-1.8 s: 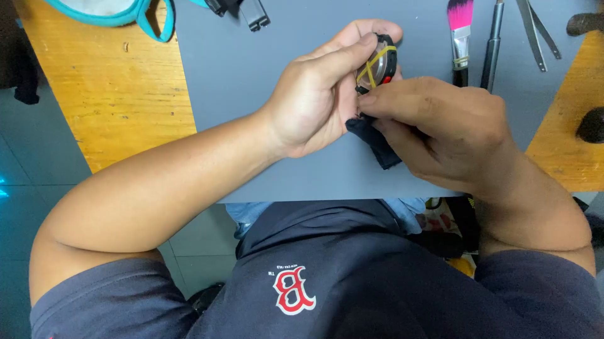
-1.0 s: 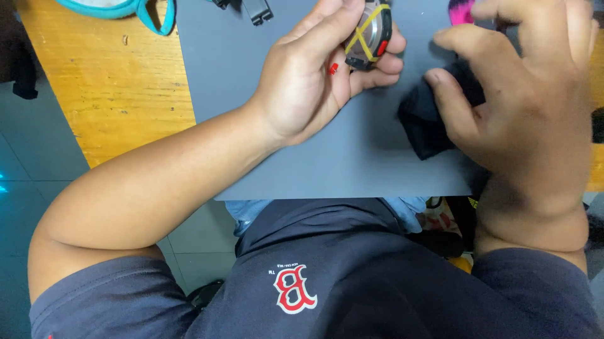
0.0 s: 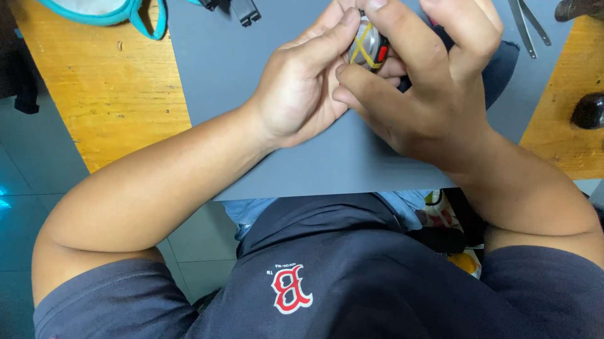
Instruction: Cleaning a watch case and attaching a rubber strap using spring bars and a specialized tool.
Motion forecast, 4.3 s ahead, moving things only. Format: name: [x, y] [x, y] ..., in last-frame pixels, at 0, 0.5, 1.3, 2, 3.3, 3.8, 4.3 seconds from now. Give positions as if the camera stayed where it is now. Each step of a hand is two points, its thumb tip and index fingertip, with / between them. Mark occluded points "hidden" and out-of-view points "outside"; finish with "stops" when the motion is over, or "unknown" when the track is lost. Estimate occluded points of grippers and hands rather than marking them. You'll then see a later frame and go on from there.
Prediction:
black watch case with yellow rubber band: [369, 44] [367, 51] [407, 28] [398, 40] [406, 58] stops
small red watch button: hidden hidden [470, 44] [436, 49] [422, 73] hidden hidden
left hand: [351, 20]/outside [353, 18]/[383, 1] [394, 57]/[414, 6] [390, 65]/outside [392, 66]/[405, 41] [401, 78]/[412, 37] [400, 71]/[401, 46]
right hand: [347, 77]/[350, 67] [363, 59]/[349, 68] [474, 40]/[475, 33] [434, 44]/[448, 42] [421, 64]/[432, 69] [398, 89]/[420, 66] [404, 75]/[424, 55]

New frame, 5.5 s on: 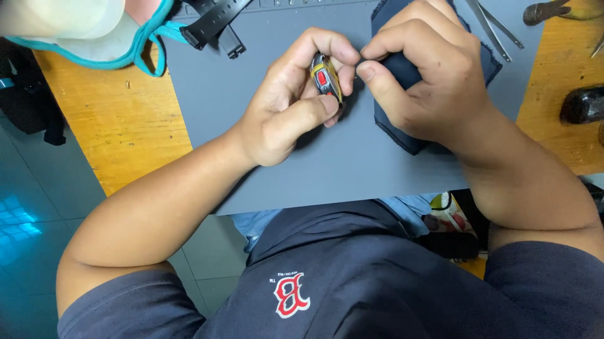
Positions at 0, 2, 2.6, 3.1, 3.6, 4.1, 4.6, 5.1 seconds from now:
black watch case with yellow rubber band: [326, 81] [318, 89] [352, 79] [345, 81] [341, 96] [360, 70] [365, 106] [355, 95]
black rubber watch strap with holes: [216, 19] [216, 19] [216, 19] [216, 19] [216, 19] [216, 19] [216, 19] [226, 29]
left hand: [335, 102]/[353, 61] [346, 87]/[358, 45] [358, 93]/[358, 45] [351, 94]/[361, 48] [338, 105]/[353, 54] [349, 83]/[360, 10] [339, 113]/[369, 38] [237, 64]/[171, 44]

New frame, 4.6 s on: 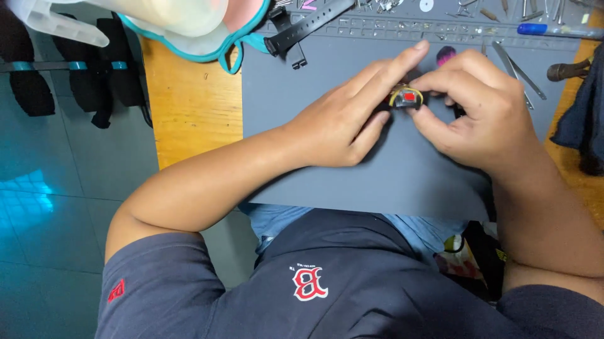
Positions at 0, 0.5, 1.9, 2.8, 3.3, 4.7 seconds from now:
black watch case with yellow rubber band: [406, 97] [394, 100] [341, 85] stops
dark blue cleaning cloth: [583, 108] [583, 108] hidden [472, 134] [399, 144] [454, 149]
black rubber watch strap with holes: [308, 25] [298, 34] [358, 31] [417, 129] hidden hidden
left hand: [379, 112]/[415, 50] [302, 63]/[260, 38] [371, 34]/[370, 70] [445, 163]/[443, 157] [409, 149]/[415, 159] [365, 102]/[375, 64]

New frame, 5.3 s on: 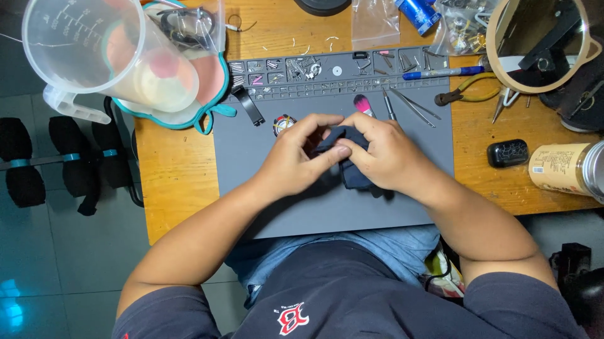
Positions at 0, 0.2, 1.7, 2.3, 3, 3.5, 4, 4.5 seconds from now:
dark blue cleaning cloth: [349, 158] [350, 154] [325, 135] [318, 138] [322, 165] [317, 135] [316, 144] [311, 141]
left hand: [342, 149]/[340, 124] [334, 136]/[338, 124] [318, 129]/[319, 135] [308, 137]/[312, 126] [321, 163]/[325, 144] [312, 130]/[314, 118] [315, 134]/[323, 134] [302, 121]/[310, 127]
right hand: [343, 138]/[334, 127] [338, 146]/[335, 128] [335, 131]/[339, 143] [326, 162]/[327, 101] [340, 152]/[324, 150] [349, 136]/[333, 118] [341, 139]/[347, 152] [338, 141]/[329, 148]

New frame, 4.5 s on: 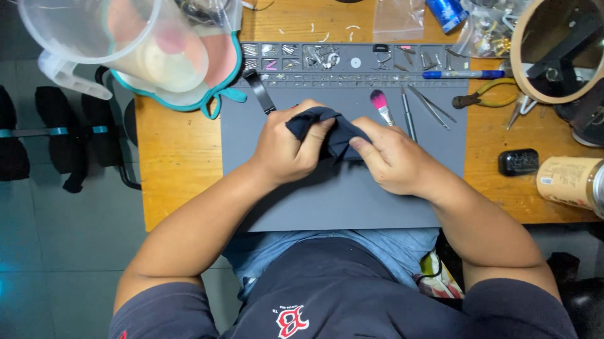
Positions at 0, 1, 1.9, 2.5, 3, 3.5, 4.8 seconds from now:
dark blue cleaning cloth: [330, 134] [342, 148] [345, 153] [339, 147] [328, 129] [324, 119] [335, 154]
left hand: [327, 112]/[334, 120] [348, 128]/[363, 134] [349, 131]/[351, 126] [353, 143]/[339, 148] [343, 125]/[341, 112] [321, 97]/[326, 95] [352, 152]/[365, 130]
right hand: [357, 136]/[347, 143] [362, 133]/[350, 140] [356, 138]/[363, 150] [350, 144]/[363, 160] [356, 136]/[356, 149] [352, 145]/[365, 157] [354, 156]/[373, 157]

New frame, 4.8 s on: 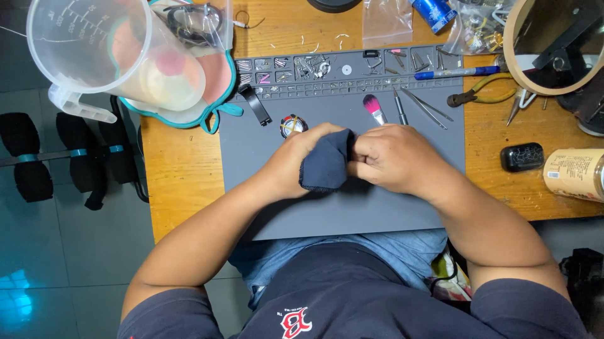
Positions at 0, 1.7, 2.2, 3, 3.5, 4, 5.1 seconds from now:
dark blue cleaning cloth: [327, 161] [341, 159] [341, 162] [325, 131] [342, 124] [354, 105] [346, 106]
left hand: [343, 158]/[354, 135] [316, 169]/[340, 146] [318, 170]/[340, 140] [329, 144]/[341, 145] [335, 148]/[347, 133] [338, 144]/[343, 140] [331, 128]/[326, 119]

